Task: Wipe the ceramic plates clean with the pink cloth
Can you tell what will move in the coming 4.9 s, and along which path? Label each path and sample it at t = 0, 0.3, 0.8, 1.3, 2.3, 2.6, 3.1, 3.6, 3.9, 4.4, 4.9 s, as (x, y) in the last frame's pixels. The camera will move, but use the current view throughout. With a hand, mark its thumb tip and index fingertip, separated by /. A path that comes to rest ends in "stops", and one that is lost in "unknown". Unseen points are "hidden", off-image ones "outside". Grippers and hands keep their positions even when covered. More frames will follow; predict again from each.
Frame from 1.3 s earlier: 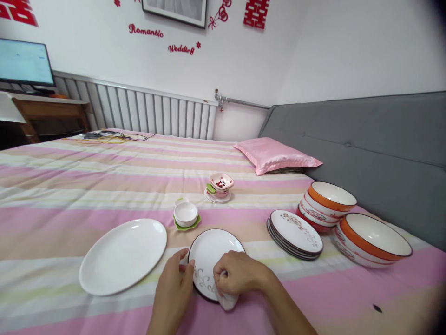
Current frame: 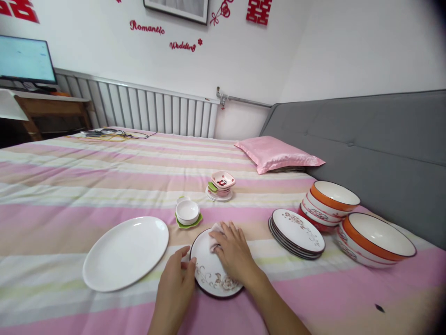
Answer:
white floral plate with dark rim: (218, 262) (219, 262) (220, 262) (223, 265) outside outside outside outside outside outside outside
pale pink cloth: (215, 237) (228, 239) (238, 256) (237, 254) outside outside outside outside outside outside outside
left hand: (194, 257)/(191, 249) (195, 257)/(191, 250) (198, 257)/(193, 251) (210, 260)/(205, 267) outside outside outside outside outside outside outside
right hand: (217, 248)/(210, 235) (227, 248)/(225, 237) (234, 260)/(236, 245) (233, 277)/(235, 245) outside outside outside outside outside outside outside

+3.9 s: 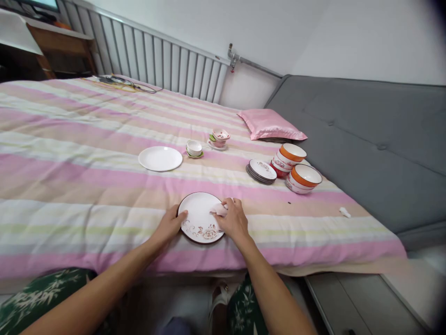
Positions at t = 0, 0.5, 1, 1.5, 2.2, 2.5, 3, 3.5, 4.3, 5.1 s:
white floral plate with dark rim: (202, 218) (192, 219) (180, 218) stops
pale pink cloth: (220, 209) (217, 193) (192, 200) (176, 195) (196, 230) (202, 205) (187, 193) (164, 206) (201, 199) (193, 232)
left hand: (189, 210)/(188, 209) (177, 210)/(178, 207) (167, 201)/(172, 204) (160, 197)/(172, 200) stops
right hand: (217, 213)/(221, 205) (213, 194)/(218, 188) (186, 210)/(192, 195) (180, 202)/(178, 189) (197, 236)/(190, 228) (205, 212)/(198, 204) (188, 199)/(186, 189) (162, 217)/(156, 204) (199, 206)/(197, 198) (195, 236)/(183, 230)

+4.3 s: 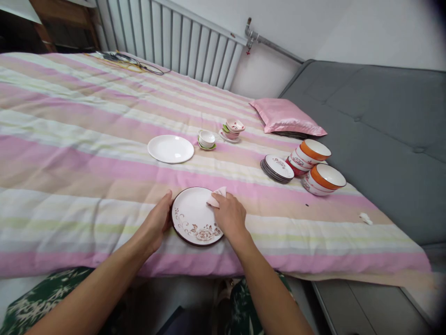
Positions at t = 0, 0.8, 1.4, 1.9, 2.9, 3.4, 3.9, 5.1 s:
white floral plate with dark rim: (199, 216) (199, 217) (200, 216) (199, 217) (200, 216) (205, 214) (199, 202) (205, 212)
pale pink cloth: (217, 196) (211, 234) (184, 217) (194, 192) (228, 195) (226, 184) (235, 184) (217, 195)
left hand: (176, 192)/(188, 196) (177, 193)/(189, 197) (175, 194)/(189, 196) (176, 192)/(189, 194) (176, 193)/(188, 198) (195, 208)/(193, 190) (183, 200)/(180, 186) (193, 216)/(206, 204)
right hand: (215, 204)/(212, 195) (213, 238)/(200, 231) (185, 223)/(175, 212) (198, 199)/(192, 188) (235, 193)/(230, 185) (221, 196)/(225, 176) (234, 186)/(237, 167) (208, 211)/(211, 185)

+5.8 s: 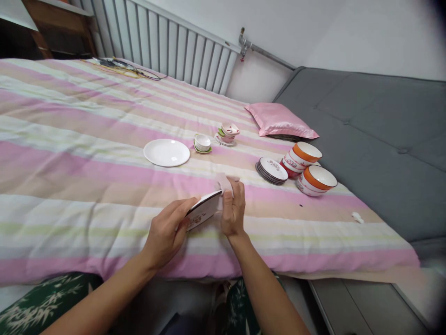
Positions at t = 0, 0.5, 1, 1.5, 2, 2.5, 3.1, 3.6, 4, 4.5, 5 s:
white floral plate with dark rim: (202, 209) (204, 208) (204, 207) (198, 218) (208, 206) (207, 206) (196, 215) (209, 209) (211, 206) (204, 211) (206, 210)
pale pink cloth: (226, 184) (226, 190) (226, 194) (211, 200) (234, 187) (234, 188) (212, 199) (235, 187) (242, 188) (225, 193) (229, 190)
left hand: (186, 217)/(199, 200) (185, 213)/(195, 197) (183, 215)/(192, 198) (187, 221)/(202, 207) (193, 217)/(194, 214) (187, 212)/(188, 209) (188, 217)/(189, 215) (194, 218)/(187, 224) (190, 214)/(186, 219) (187, 216)/(183, 222) (192, 219)/(188, 223)

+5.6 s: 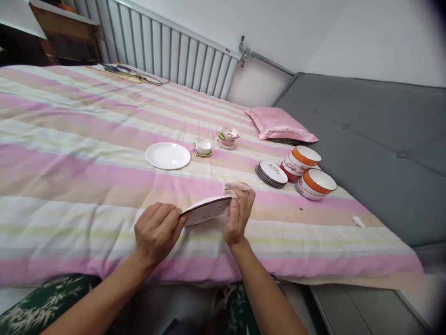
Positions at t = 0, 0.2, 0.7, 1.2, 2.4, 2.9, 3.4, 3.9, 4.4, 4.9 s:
pale pink cloth: (233, 190) (224, 194) (229, 191) (240, 188) (237, 186) (231, 189) (229, 189) (239, 188) (229, 191) (231, 189)
left hand: (184, 214)/(182, 218) (185, 218)/(185, 222) (193, 219)/(187, 222) (189, 215)/(184, 221) (191, 217)/(186, 227) (184, 213)/(180, 219) (191, 216)/(187, 213) (190, 215)/(187, 218) (186, 215)/(185, 219) (191, 221)/(188, 222)
right hand: (236, 201)/(225, 192) (223, 209)/(215, 198) (229, 203)/(218, 194) (243, 198)/(233, 190) (239, 194)/(231, 185) (231, 200)/(224, 188) (227, 200)/(219, 189) (240, 198)/(231, 188) (226, 205)/(220, 191) (234, 201)/(223, 190)

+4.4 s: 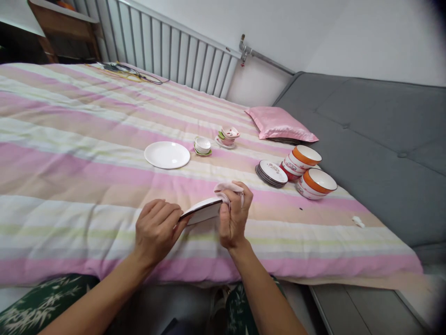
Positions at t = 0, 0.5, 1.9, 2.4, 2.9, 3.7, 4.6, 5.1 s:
right hand: (225, 205)/(219, 191) (233, 200)/(222, 190) (236, 199)/(225, 191) (234, 202)/(223, 192) (231, 204)/(219, 194) (238, 201)/(224, 194) (231, 203)/(219, 194) (237, 201)/(225, 192)

